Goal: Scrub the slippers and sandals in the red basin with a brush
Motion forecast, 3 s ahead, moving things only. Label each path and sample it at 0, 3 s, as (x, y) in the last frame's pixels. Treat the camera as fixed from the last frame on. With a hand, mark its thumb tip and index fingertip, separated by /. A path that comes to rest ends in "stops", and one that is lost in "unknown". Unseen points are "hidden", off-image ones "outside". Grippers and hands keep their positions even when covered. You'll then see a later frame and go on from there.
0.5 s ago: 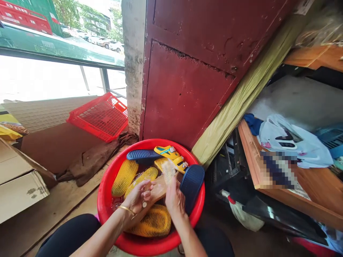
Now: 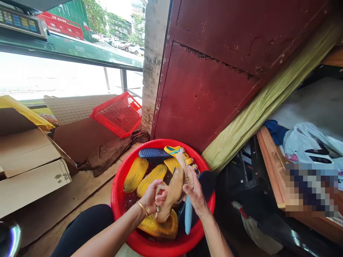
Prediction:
scrub brush with blue handle: (189, 178) (169, 207)
tan sandal with red emblem: (170, 194) (150, 202)
left hand: (164, 181)/(163, 190) (170, 195)/(171, 194)
right hand: (183, 185)/(188, 168) (173, 236)/(172, 214)

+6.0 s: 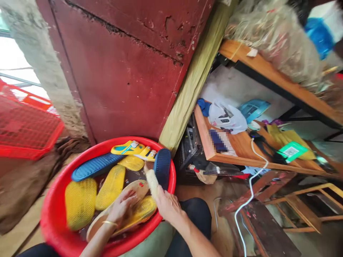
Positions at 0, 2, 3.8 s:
scrub brush with blue handle: (153, 183) (130, 177) (129, 183)
tan sandal with red emblem: (118, 211) (112, 210) (108, 189)
left hand: (135, 198)/(135, 190) (133, 198)/(136, 204) (119, 199)/(122, 204)
right hand: (155, 203)/(154, 194) (133, 191)/(136, 180) (131, 197)/(134, 188)

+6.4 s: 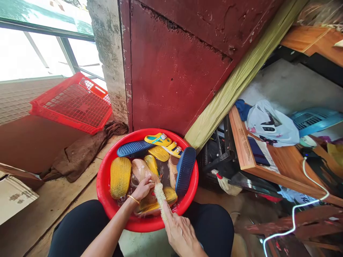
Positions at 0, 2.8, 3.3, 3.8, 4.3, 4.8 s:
scrub brush with blue handle: (160, 193) (166, 194) (161, 186) (150, 183) (152, 183) (153, 184)
tan sandal with red emblem: (144, 177) hidden (146, 185) (143, 185) (139, 184) (139, 183)
right hand: (170, 223)/(164, 204) (172, 212)/(170, 197) (167, 207)/(165, 191) (154, 207)/(155, 191) (155, 201)/(157, 188) (158, 202)/(159, 189)

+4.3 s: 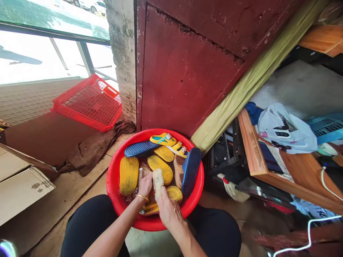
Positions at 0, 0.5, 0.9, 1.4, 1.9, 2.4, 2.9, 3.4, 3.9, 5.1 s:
scrub brush with blue handle: (158, 182) (159, 183) (170, 180) (171, 177) (166, 173) (170, 181) (169, 179) stops
tan sandal with red emblem: (146, 181) (146, 181) (153, 181) stops
left hand: (154, 171)/(155, 180) (155, 172)/(155, 182) (162, 179)/(160, 181) (162, 181)/(160, 182) (161, 184)/(159, 183) (161, 184)/(162, 182) (163, 185)/(162, 184) (164, 182)/(162, 184) (165, 186)/(162, 184) (162, 175)/(160, 183)
right hand: (161, 200)/(163, 187) (163, 201)/(165, 188) (174, 197)/(173, 183) (171, 193)/(172, 178) (166, 182)/(165, 182) (174, 198)/(174, 181) (174, 194)/(172, 180) (174, 194)/(172, 180) (174, 195)/(172, 180) (174, 191)/(172, 176)

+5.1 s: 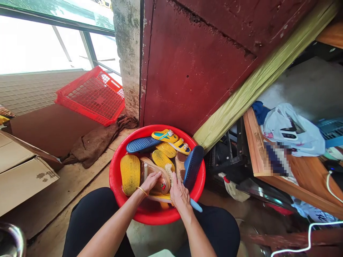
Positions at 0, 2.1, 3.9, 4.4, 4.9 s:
scrub brush with blue handle: (170, 173) (171, 190) hidden (190, 165) (171, 173)
tan sandal with red emblem: (156, 176) hidden (173, 174) (167, 181) (155, 185)
right hand: (176, 188)/(174, 173) (180, 208)/(175, 200) unknown

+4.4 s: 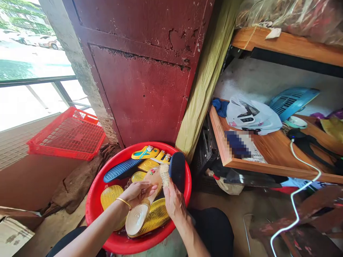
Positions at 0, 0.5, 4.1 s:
scrub brush with blue handle: (165, 175) (153, 188) (155, 194)
tan sandal with red emblem: (145, 199) (139, 206) (139, 206)
left hand: (152, 186)/(151, 183) (147, 192)/(144, 185) (143, 187)/(143, 187)
right hand: (167, 190)/(165, 178) (159, 201)/(157, 197) (157, 203)/(156, 203)

